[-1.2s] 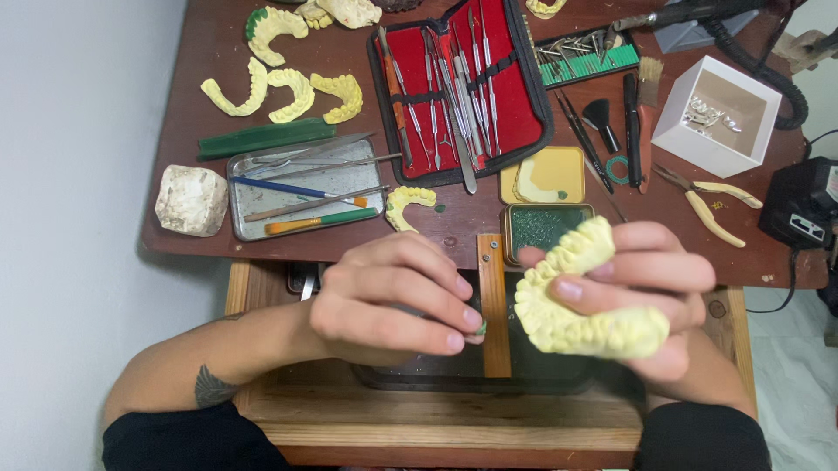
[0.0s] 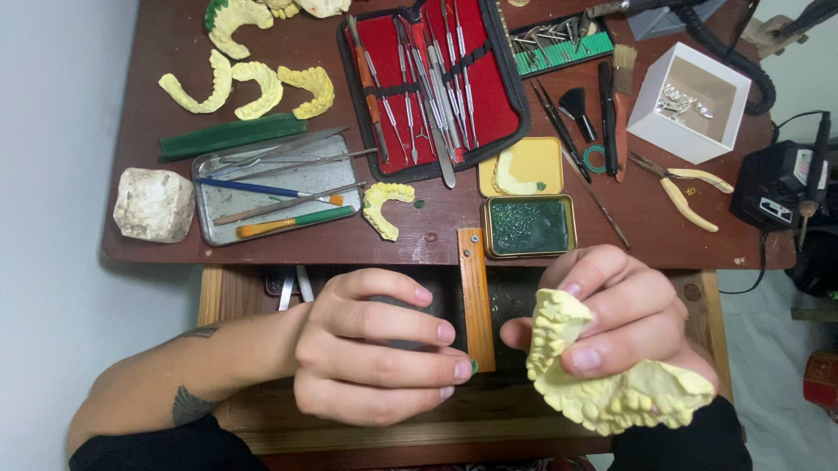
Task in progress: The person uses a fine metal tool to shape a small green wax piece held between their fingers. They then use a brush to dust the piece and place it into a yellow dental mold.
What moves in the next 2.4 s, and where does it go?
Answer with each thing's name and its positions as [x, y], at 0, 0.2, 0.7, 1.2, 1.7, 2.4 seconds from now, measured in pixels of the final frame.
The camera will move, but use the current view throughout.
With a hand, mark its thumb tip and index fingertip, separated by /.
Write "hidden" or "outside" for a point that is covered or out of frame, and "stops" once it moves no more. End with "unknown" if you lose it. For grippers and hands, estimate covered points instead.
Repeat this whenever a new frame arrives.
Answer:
large yellow dental mold: [596, 379] [575, 320] [510, 292] [490, 266] [475, 236] [467, 234]
small green wax piece: [473, 366] [475, 370] [477, 393] [458, 400] [438, 280] [447, 274]
left hand: [435, 388]/[445, 393] [441, 390]/[447, 395] [437, 412]/[448, 415] [428, 415]/[431, 420] [430, 296]/[402, 281] [431, 278]/[415, 266]
right hand: [496, 338]/[649, 381] [548, 330]/[594, 297] [536, 257]/[479, 277] [498, 326]/[520, 240] [457, 290]/[498, 253] [447, 288]/[488, 245]

